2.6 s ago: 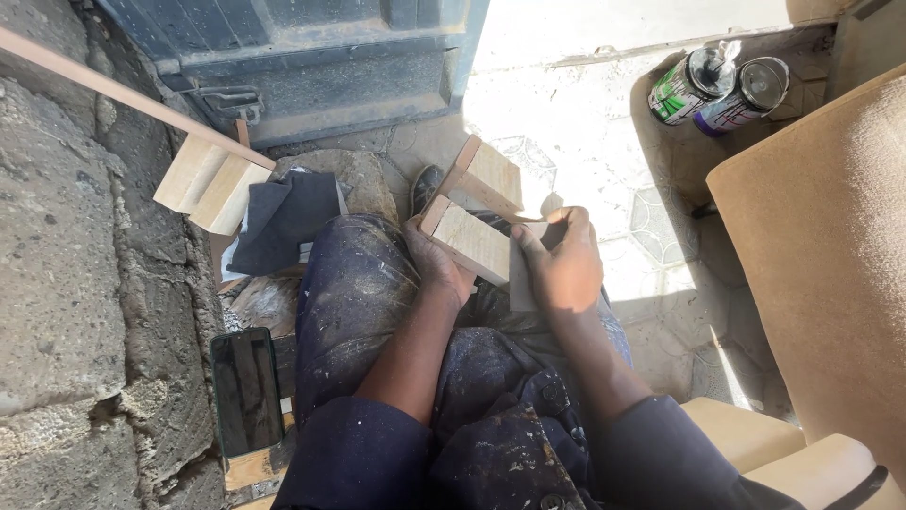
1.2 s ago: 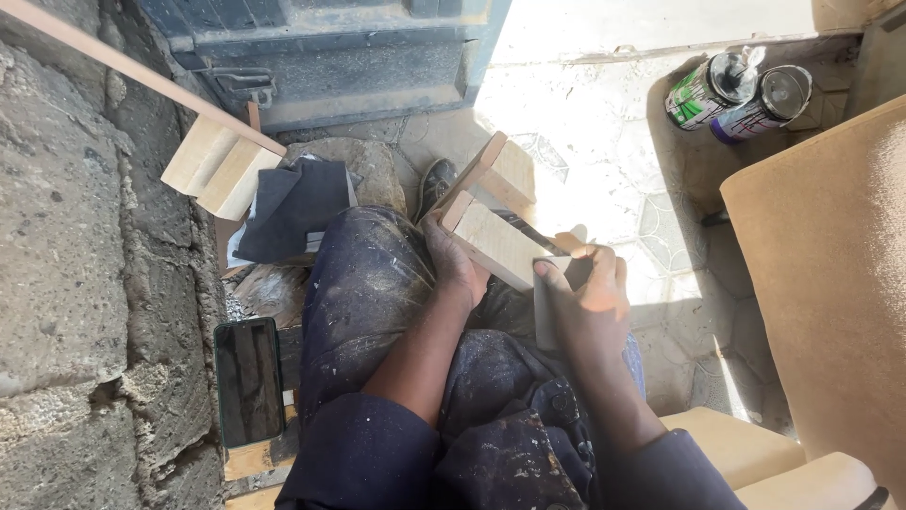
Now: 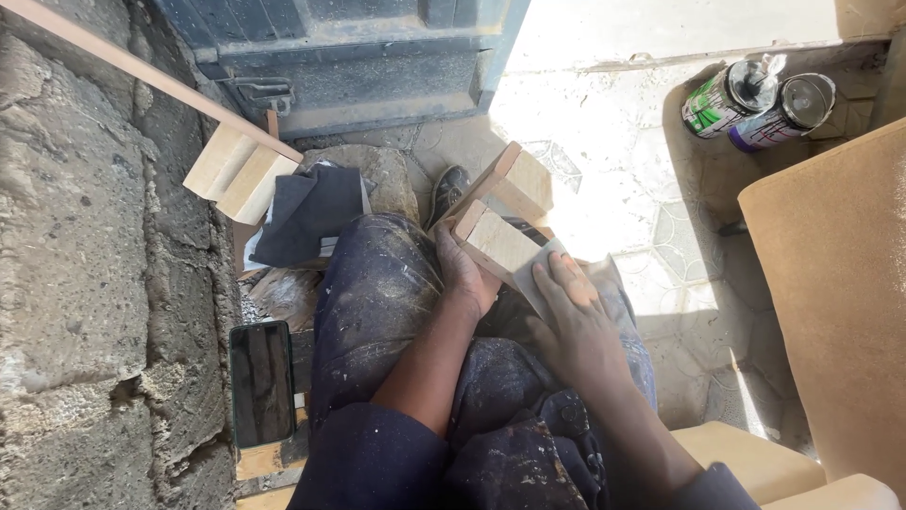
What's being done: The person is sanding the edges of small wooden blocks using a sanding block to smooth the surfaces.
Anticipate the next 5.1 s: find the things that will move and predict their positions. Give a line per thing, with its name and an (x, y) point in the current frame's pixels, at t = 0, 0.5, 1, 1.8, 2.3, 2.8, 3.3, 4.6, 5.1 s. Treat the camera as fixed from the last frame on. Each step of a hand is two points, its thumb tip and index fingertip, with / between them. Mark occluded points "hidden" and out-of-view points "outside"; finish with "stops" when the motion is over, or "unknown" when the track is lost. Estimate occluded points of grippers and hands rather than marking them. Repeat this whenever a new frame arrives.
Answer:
wooden frame piece with two pale blocks: (505, 217) (506, 212) (505, 221) (516, 225) (508, 216) (511, 220) (517, 225) (528, 232) (534, 232)
folded grey sandpaper piece: (541, 278) (504, 230) (527, 269) (563, 262) (531, 243) (532, 245) (559, 244) (591, 228) (585, 228)
left hand: (443, 208)/(470, 208) (445, 212)/(476, 205) (447, 209)/(478, 205) (459, 208)/(490, 212) (439, 203)/(431, 229) (487, 215)/(466, 193) (505, 218)/(434, 208) (502, 300)/(505, 250) (477, 295)/(492, 245)
right hand: (529, 321)/(537, 266) (511, 280)/(480, 218) (542, 330)/(520, 256) (580, 291)/(549, 235) (545, 292)/(532, 229) (544, 288)/(533, 225) (555, 262)/(557, 230) (600, 244)/(594, 245) (589, 246)/(585, 248)

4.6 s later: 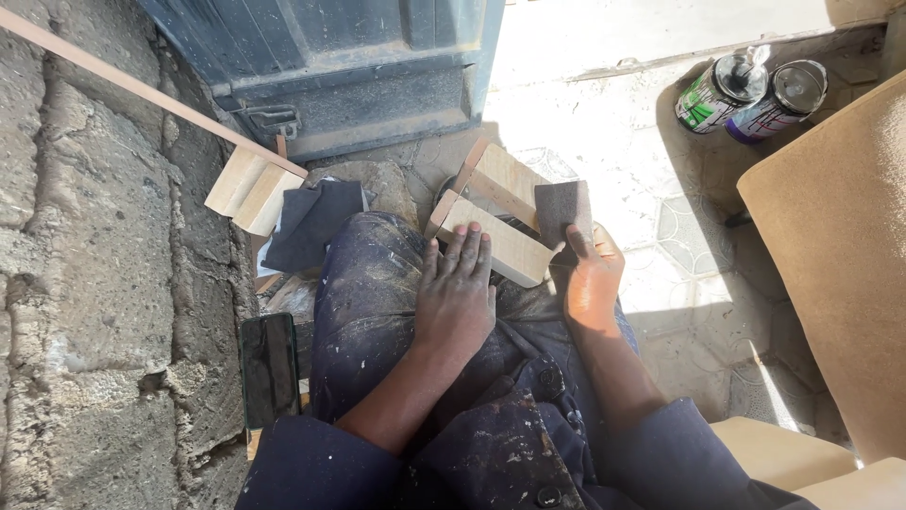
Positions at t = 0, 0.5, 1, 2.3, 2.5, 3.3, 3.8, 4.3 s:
wooden frame piece with two pale blocks: (495, 217) (500, 216) (499, 216) (471, 202) (475, 203) (470, 191) (467, 232) (467, 232)
folded grey sandpaper piece: (562, 213) (554, 213) (552, 218) (517, 242) (538, 261) (459, 240) (272, 328) (336, 286)
left hand: (483, 287)/(483, 240) (458, 283)/(471, 235) (480, 290)/(502, 261) (450, 175)/(459, 203) (453, 175)/(461, 203) (452, 204)/(462, 194) (288, 374)/(236, 359) (307, 322)/(247, 320)
right hand: (572, 227)/(566, 229) (559, 229)/(557, 231) (561, 237)/(557, 240) (491, 270)/(515, 216) (515, 289)/(542, 238) (435, 252)/(462, 207) (249, 310)/(243, 297) (309, 253)/(304, 240)

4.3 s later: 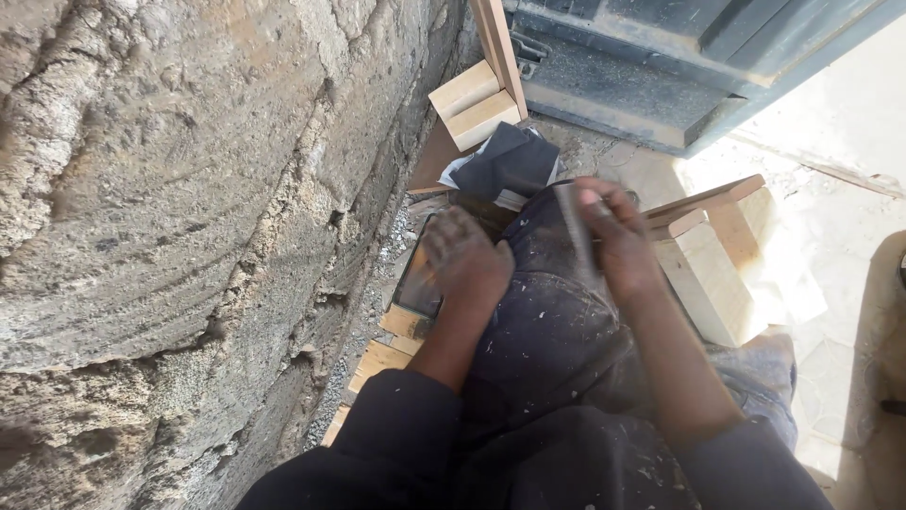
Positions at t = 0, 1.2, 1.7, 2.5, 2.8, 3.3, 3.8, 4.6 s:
folded grey sandpaper piece: (576, 234) (732, 281) (762, 312) (724, 261) (755, 311) (763, 297) (729, 269) (765, 331)
left hand: (502, 243)/(452, 211) (696, 237)/(687, 261) (676, 215)/(680, 238) (678, 217)/(686, 235) (675, 216)/(682, 239) (682, 220)/(682, 247) (674, 222)/(679, 242) (670, 217)/(673, 239)
right hand: (582, 194)/(575, 181) (728, 299)/(726, 257) (746, 314)/(765, 293) (708, 269)/(736, 235) (744, 315)/(767, 292) (725, 295)/(750, 269) (694, 277)/(731, 240) (742, 325)/(750, 293)

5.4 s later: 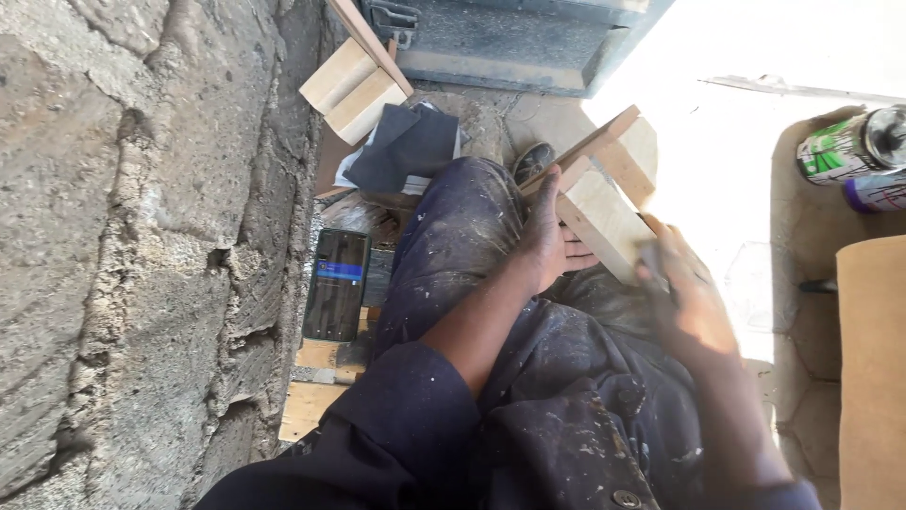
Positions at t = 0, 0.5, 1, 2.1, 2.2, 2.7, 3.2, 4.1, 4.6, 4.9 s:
wooden frame piece with two pale blocks: (612, 201) (611, 208) (603, 196) (621, 211) (619, 211) (612, 205) (611, 182) (610, 192) (603, 194) (605, 201)
folded grey sandpaper piece: (653, 262) (665, 254) (609, 231) (684, 269) (683, 269) (686, 268) (667, 268) (657, 294) (633, 279) (625, 307)
left hand: (549, 173)/(574, 195) (562, 163)/(570, 189) (575, 172)/(578, 200) (631, 223)/(578, 234) (644, 254)/(581, 248) (626, 273)/(579, 251) (580, 174)/(570, 180) (538, 177)/(552, 179) (543, 182)/(559, 184) (543, 181)/(562, 191)
right hand: (642, 276)/(647, 217) (630, 255)/(650, 231) (581, 233)/(618, 189) (671, 270)/(675, 242) (667, 268)/(674, 238) (676, 271)/(682, 240) (639, 263)/(659, 221) (677, 242)/(658, 228) (631, 234)/(664, 238) (618, 265)/(643, 277)

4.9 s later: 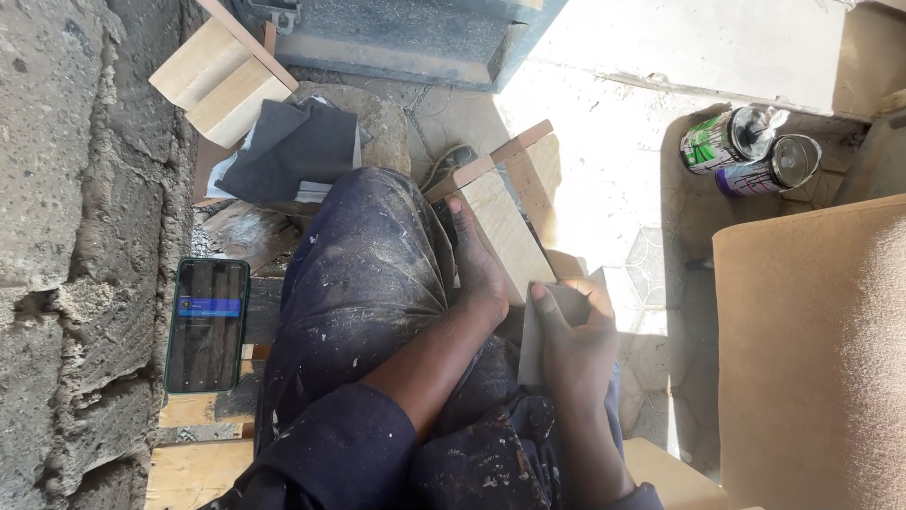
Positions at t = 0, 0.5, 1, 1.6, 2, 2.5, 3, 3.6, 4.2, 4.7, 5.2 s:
folded grey sandpaper piece: (541, 326) (545, 308) (556, 302) (546, 316) (553, 306) (543, 323) (545, 320) (533, 335) (545, 317) (540, 322) (550, 300)
left hand: (444, 192)/(471, 196) (445, 188)/(473, 196) (447, 191)/(483, 202) (442, 194)/(488, 206) (444, 196)/(486, 207) (443, 194)/(476, 205) (441, 193)/(473, 199) (443, 193)/(472, 200) (441, 195)/(473, 200) (441, 192)/(479, 198) (446, 191)/(484, 200)
right hand: (531, 282)/(557, 291) (544, 261)/(569, 278) (562, 251)/(588, 262) (544, 269)/(567, 284) (556, 258)/(580, 273) (532, 275)/(555, 291) (546, 273)/(567, 287) (528, 289)/(555, 298) (534, 273)/(563, 285) (528, 276)/(557, 288) (548, 253)/(584, 266)

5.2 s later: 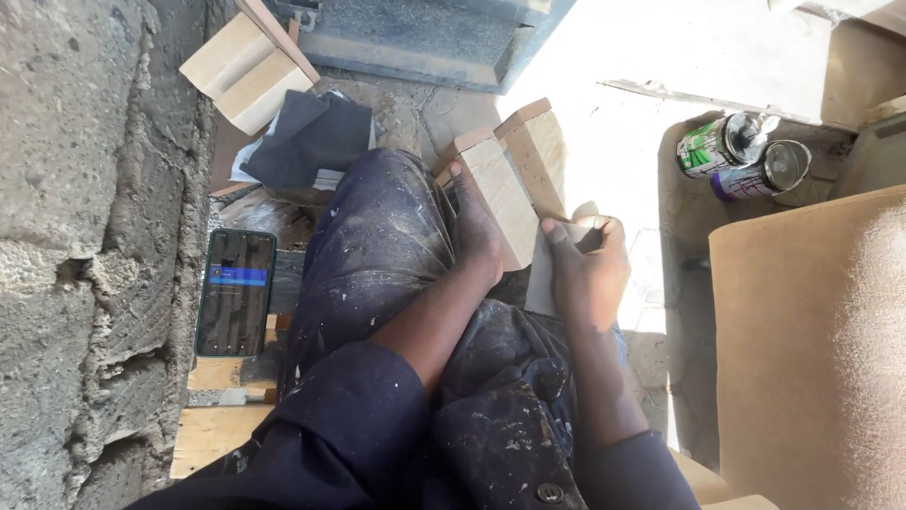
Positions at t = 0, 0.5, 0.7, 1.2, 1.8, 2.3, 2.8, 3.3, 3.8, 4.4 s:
folded grey sandpaper piece: (546, 266) (532, 293) (537, 263) (523, 285) (538, 254) (521, 293) (539, 263) (541, 261) (521, 304) (536, 271)
left hand: (448, 158)/(484, 176) (446, 158)/(479, 178) (444, 158)/(478, 176) (445, 165)/(473, 182) stops
right hand: (544, 220)/(578, 234) (528, 247)/(558, 259) (538, 216)/(570, 229) (533, 237)/(563, 251) (553, 212)/(587, 225) (536, 242)/(568, 255) (549, 215)/(591, 230) (554, 221)/(592, 233) (530, 253)/(561, 269) (546, 228)/(580, 242)

